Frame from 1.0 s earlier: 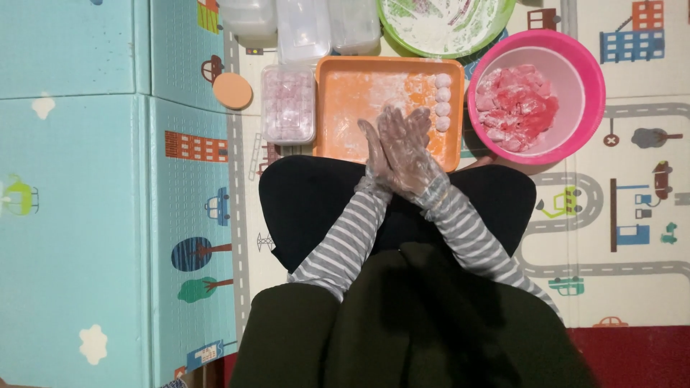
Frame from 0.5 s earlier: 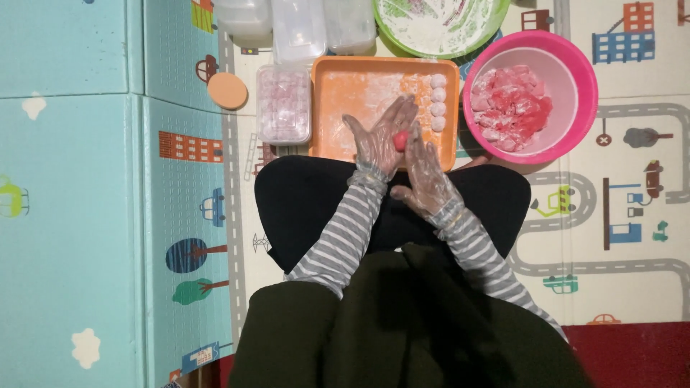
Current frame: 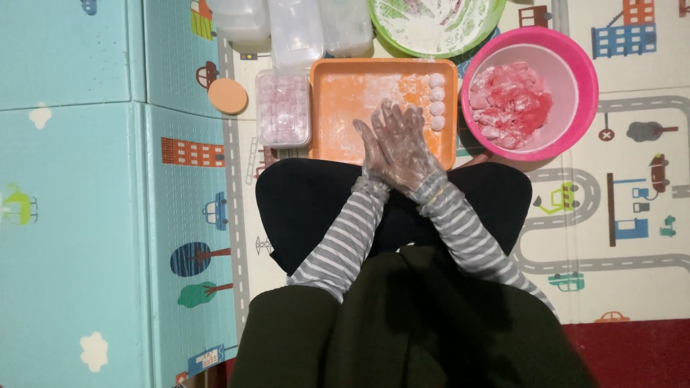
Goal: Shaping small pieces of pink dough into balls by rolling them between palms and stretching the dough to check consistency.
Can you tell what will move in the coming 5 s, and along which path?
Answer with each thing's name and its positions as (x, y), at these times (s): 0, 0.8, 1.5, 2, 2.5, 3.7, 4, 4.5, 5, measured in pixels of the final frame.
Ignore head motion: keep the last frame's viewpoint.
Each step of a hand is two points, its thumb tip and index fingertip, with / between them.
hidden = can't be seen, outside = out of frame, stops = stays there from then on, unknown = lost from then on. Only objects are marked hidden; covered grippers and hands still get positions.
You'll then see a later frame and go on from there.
left hand: (355, 122)/(403, 106) (349, 114)/(405, 96) (337, 114)/(400, 92) (344, 116)/(404, 96) (334, 118)/(396, 92) (336, 119)/(399, 95) (344, 119)/(404, 99) (336, 122)/(401, 99) (338, 120)/(399, 98)
right hand: (367, 178)/(376, 123) (373, 210)/(379, 148) (391, 200)/(400, 149) (376, 166)/(385, 113) (388, 191)/(407, 134) (387, 192)/(408, 133) (372, 184)/(388, 130) (384, 157)/(401, 104) (385, 198)/(400, 144)

